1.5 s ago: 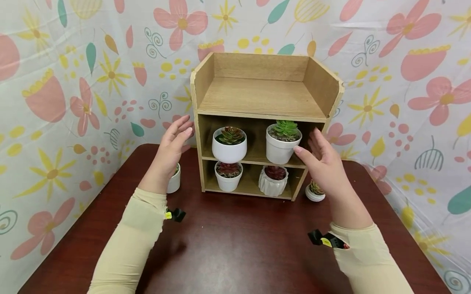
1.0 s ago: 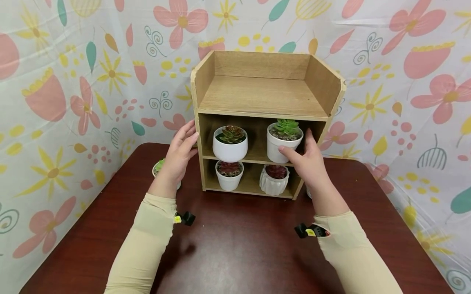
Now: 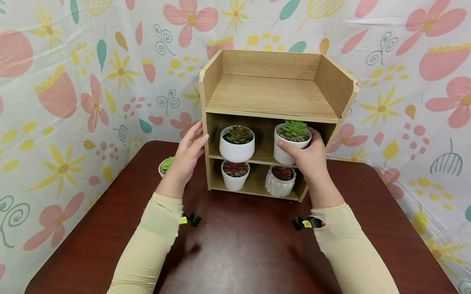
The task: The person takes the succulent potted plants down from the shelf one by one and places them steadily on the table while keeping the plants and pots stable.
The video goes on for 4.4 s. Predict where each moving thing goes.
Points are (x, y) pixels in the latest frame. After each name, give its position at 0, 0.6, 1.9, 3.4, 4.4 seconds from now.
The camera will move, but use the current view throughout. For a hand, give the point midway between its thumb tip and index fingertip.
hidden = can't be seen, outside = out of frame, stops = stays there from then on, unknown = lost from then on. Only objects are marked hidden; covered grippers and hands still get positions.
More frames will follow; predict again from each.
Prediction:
green succulent in tapered white pot: (291, 143) (291, 144) (295, 158) (351, 171) (369, 175)
right hand: (300, 133) (298, 134) (301, 151) (358, 166) (376, 169)

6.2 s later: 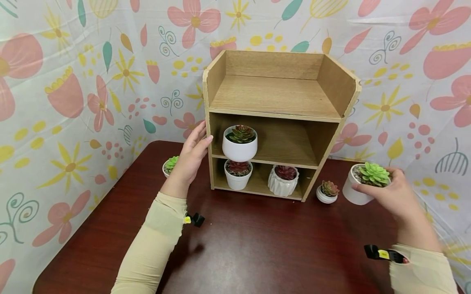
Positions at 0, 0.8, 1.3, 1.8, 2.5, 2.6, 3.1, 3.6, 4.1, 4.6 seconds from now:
green succulent in tapered white pot: (365, 183) (360, 190) (359, 192) (358, 191) (357, 193) (357, 193) (364, 191) stops
left hand: (216, 128) (217, 128) (217, 128) (216, 128) (217, 128) (217, 128) (216, 128) (214, 131) (230, 133) (238, 134)
right hand: (371, 177) (366, 186) (367, 187) (366, 187) (362, 189) (362, 188) (373, 177) (377, 166) (379, 156) (360, 142)

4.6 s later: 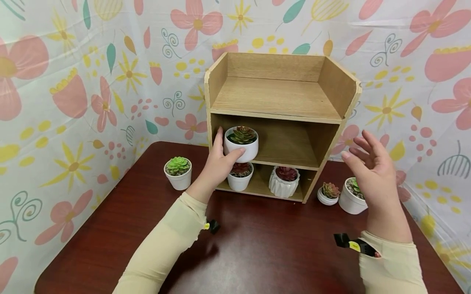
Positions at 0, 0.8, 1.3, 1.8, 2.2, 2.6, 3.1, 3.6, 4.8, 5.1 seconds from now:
red-green succulent in round white bowl: (241, 145) (244, 143) (246, 142) (246, 142) (246, 143) (246, 143) (247, 143) (247, 144) (235, 151) (228, 152)
left hand: (239, 135) (251, 132) (254, 136) (255, 135) (255, 136) (255, 136) (255, 137) (255, 137) (243, 145) (236, 146)
right hand: (361, 143) (337, 134) stops

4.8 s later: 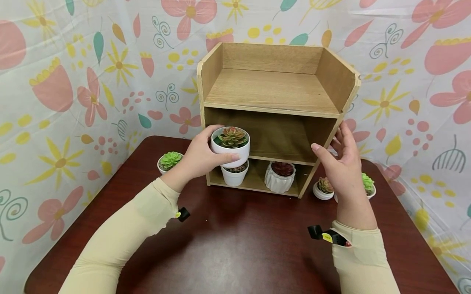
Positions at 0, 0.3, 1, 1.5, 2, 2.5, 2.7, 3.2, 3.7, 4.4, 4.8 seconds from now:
red-green succulent in round white bowl: (230, 147) (223, 148) (202, 150) (182, 149) (163, 153) (144, 156) (140, 157) (136, 160) (140, 165) (143, 168) (145, 171)
left hand: (239, 140) (231, 142) (210, 143) (190, 142) (170, 146) (148, 145) (144, 147) (141, 153) (147, 158) (150, 161) (151, 165)

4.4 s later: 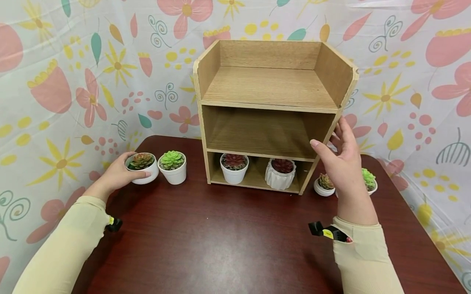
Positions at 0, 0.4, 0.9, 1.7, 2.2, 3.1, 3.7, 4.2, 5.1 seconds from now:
left hand: (150, 161) (151, 165) (153, 167) (153, 167) (153, 169) (153, 172) (147, 155) (170, 135) (213, 112)
right hand: (331, 125) (331, 125) (331, 126) (331, 126) (330, 126) (339, 128) (334, 162) (315, 174) (287, 162)

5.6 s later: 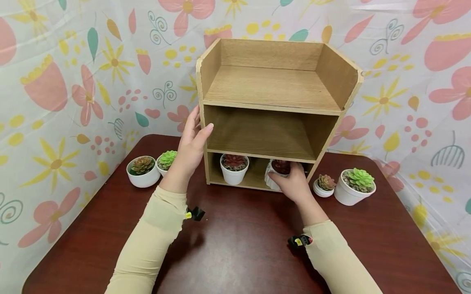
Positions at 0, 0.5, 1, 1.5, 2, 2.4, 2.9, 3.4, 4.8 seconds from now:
dark red succulent in ribbed white pot: (278, 175) (279, 174) (278, 175) (279, 175) (279, 175) (277, 175) (275, 177) (272, 178) (296, 192)
right hand: (285, 164) (286, 163) (287, 165) (288, 164) (288, 164) (287, 165) (282, 167) (279, 173) (305, 187)

